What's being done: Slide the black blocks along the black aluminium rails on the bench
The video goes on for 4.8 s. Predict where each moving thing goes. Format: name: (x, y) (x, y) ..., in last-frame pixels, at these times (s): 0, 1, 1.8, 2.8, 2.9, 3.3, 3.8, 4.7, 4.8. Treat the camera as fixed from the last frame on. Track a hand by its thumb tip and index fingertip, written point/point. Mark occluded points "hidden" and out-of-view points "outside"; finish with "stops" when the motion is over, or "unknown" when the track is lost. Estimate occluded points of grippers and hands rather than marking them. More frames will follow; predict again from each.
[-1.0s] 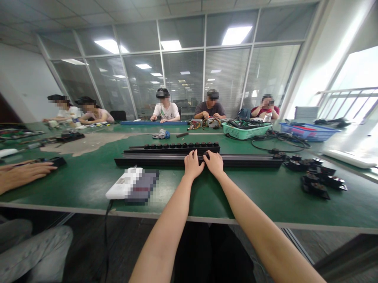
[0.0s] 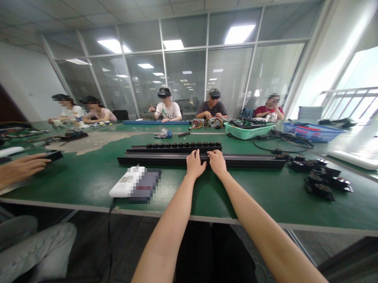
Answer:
small black slider block: (208, 156) (211, 155) (212, 155) (214, 155) (214, 155) (215, 155) (216, 154) stops
right hand: (210, 155)/(206, 153) (214, 155)/(209, 153) (216, 155)/(211, 153) (218, 156)/(212, 152) (218, 155)/(213, 152) (218, 156)/(214, 152) (220, 156)/(215, 152) stops

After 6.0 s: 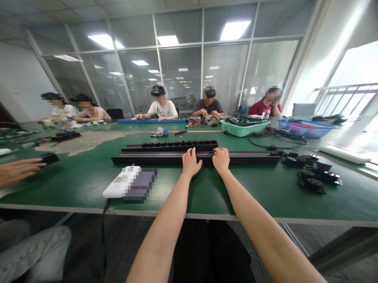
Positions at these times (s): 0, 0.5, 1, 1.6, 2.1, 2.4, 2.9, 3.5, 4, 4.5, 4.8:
small black slider block: (214, 153) (216, 152) (216, 153) (218, 152) (218, 152) (218, 152) (219, 152) (223, 154) stops
right hand: (218, 154)/(213, 150) (219, 154)/(214, 150) (220, 154)/(215, 150) (222, 154)/(217, 150) (222, 155)/(217, 150) (222, 156)/(218, 151) (221, 153)/(217, 152) (225, 153)/(220, 152) stops

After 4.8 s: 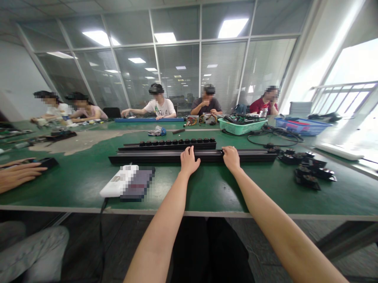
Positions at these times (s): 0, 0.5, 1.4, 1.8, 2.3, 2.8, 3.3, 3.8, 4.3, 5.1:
small black slider block: (223, 151) (224, 152) (225, 152) (226, 151) (227, 151) (228, 151) (229, 151) (229, 151) (230, 151) (232, 151)
right hand: (226, 151)/(219, 149) (227, 151)/(221, 148) (226, 151)/(222, 149) (226, 151)/(223, 149) (228, 151)/(225, 148) (229, 151)/(226, 149) (230, 151)/(226, 149) (230, 151)/(227, 149) (232, 151)/(228, 149) (232, 150)/(230, 148)

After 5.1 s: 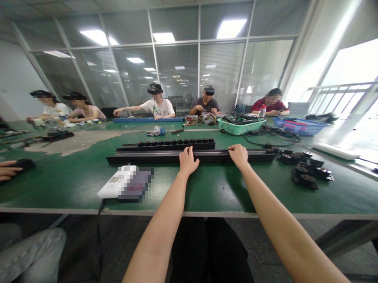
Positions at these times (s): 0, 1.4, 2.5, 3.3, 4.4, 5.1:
small black slider block: (230, 151) (232, 152) (233, 152) (235, 151) (237, 151) (239, 152)
right hand: (230, 150)/(229, 148) (234, 151)/(229, 148) (236, 151)/(231, 148) (238, 151)/(233, 148) (240, 151)/(235, 148) (242, 151)/(237, 148)

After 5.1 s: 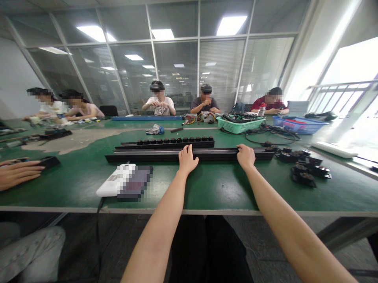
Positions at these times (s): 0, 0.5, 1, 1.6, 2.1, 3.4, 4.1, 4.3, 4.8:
small black slider block: (239, 150) (240, 149) (240, 149) (240, 150) (241, 150) (244, 150) (245, 150) stops
right hand: (241, 150)/(237, 146) (242, 150)/(238, 146) (242, 150)/(238, 147) (243, 151)/(238, 146) (243, 150)/(238, 146) (247, 150)/(243, 146) (248, 150)/(244, 146) (249, 150)/(245, 146) (252, 150)/(247, 146)

